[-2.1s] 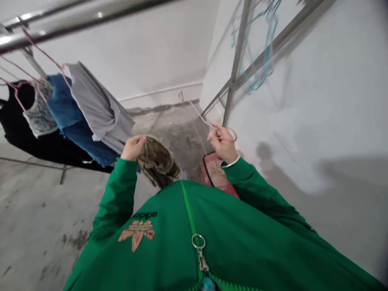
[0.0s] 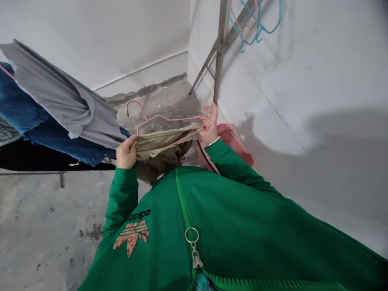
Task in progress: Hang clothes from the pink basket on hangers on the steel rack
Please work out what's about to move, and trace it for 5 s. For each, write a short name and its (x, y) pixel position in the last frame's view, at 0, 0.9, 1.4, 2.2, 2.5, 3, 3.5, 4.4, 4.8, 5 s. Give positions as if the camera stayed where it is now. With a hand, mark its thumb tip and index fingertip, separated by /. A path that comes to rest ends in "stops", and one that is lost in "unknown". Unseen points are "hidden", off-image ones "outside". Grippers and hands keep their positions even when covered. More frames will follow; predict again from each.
olive khaki shirt: (164, 150) (163, 150) (161, 148) (153, 148) (158, 146) (167, 143) (162, 142) (164, 141) stops
pink wire hanger: (161, 120) (156, 132) (147, 133) (136, 129) (151, 131) (170, 113) (179, 114) (170, 111) (166, 112) (165, 112)
left hand: (135, 142)/(138, 136) (135, 143)/(137, 139) (131, 146)/(132, 143) (125, 138)/(128, 136) (139, 138)/(142, 135) (126, 146)/(125, 141) (114, 141)/(116, 138) (116, 130)/(118, 135) (134, 137)/(125, 126) (141, 131)/(136, 120)
right hand: (195, 125)/(210, 101) (196, 132)/(192, 124) (196, 128)/(194, 122) (188, 126)/(185, 118) (183, 131)/(179, 132) (196, 123)/(194, 126) (203, 125)/(199, 129) (200, 120)/(196, 125) (195, 122)/(191, 126) (192, 122)/(188, 127)

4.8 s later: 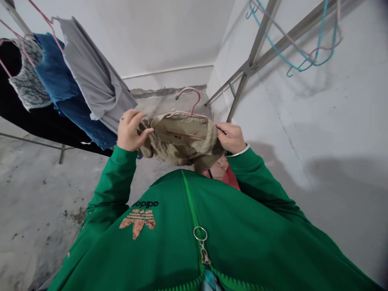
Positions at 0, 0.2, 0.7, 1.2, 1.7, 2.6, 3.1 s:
olive khaki shirt: (182, 141) (182, 142) (175, 137) (174, 140) (178, 144) (182, 145) (181, 133)
pink wire hanger: (191, 113) (189, 114) (181, 105) (185, 110) (188, 125) (188, 117) (179, 76)
left hand: (155, 129)/(148, 118) (162, 126)/(159, 115) (145, 115)/(147, 110) (147, 116)/(153, 112) (162, 124)/(170, 118) (143, 117)/(148, 119) (162, 135)/(163, 121)
right hand: (215, 129)/(210, 133) (212, 129)/(207, 134) (215, 135)/(213, 137) (218, 124)/(215, 114) (198, 110)/(196, 127) (210, 140)/(205, 124) (202, 130)/(198, 132)

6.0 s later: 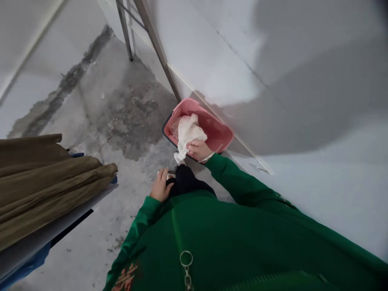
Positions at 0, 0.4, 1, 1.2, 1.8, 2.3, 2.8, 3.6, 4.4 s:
white lace top: (188, 136) (132, 209) outside outside (104, 243) (109, 235) (110, 237) (111, 240) (102, 210)
right hand: (184, 144)/(185, 149) (181, 214)/(166, 193) (86, 234)/(95, 214) (18, 280)/(64, 235) outside/(49, 273) (81, 178)/(84, 173) unknown

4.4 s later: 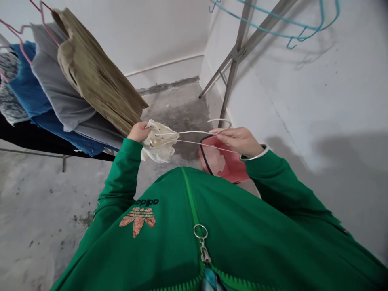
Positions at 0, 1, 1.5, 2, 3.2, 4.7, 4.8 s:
white lace top: (159, 141) (174, 150) (164, 147) (161, 147) (164, 144) (194, 147) (201, 147)
pale whitish wire hanger: (203, 136) (191, 136) (176, 123) (164, 123) (165, 123) (190, 117) (187, 112)
left hand: (150, 128)/(153, 127) (169, 137)/(170, 137) (156, 128)/(157, 127) (146, 128)/(146, 125) (150, 129)/(149, 124) (147, 122)/(144, 123) (147, 124)/(144, 123)
right hand: (216, 136)/(214, 143) (188, 137)/(183, 138) (188, 151)/(182, 148) (191, 143)/(186, 141) (189, 128)/(187, 127) unknown

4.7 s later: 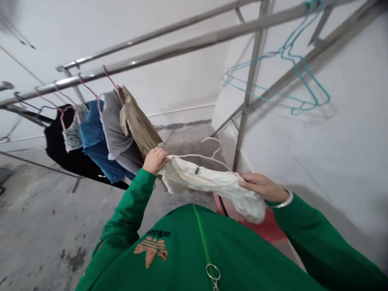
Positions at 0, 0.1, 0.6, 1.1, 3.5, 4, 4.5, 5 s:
white lace top: (209, 184) (217, 187) (206, 165) hidden (160, 125) stops
pale whitish wire hanger: (211, 159) (211, 158) (195, 108) hidden hidden hidden hidden hidden
white scallop-edged garment: hidden hidden hidden hidden hidden hidden (232, 191) (262, 196)
left hand: (170, 157)/(166, 157) (168, 158)/(165, 157) (182, 188)/(184, 184) (173, 192)/(175, 190) (195, 227)/(195, 230) (191, 221)/(192, 223) (190, 218)/(190, 221) (209, 202)/(211, 202)

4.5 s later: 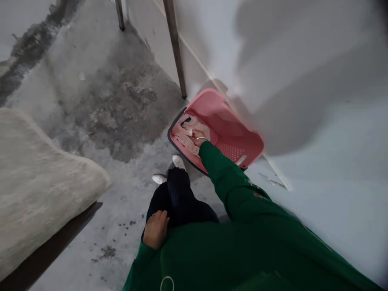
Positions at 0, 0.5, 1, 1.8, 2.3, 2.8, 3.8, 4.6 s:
white scallop-edged garment: (190, 133) (264, 181) hidden hidden hidden hidden hidden hidden
left hand: (165, 218)/(167, 215) (176, 233)/(178, 218) unknown
right hand: (186, 126)/(185, 126) (329, 194)/(296, 187) unknown

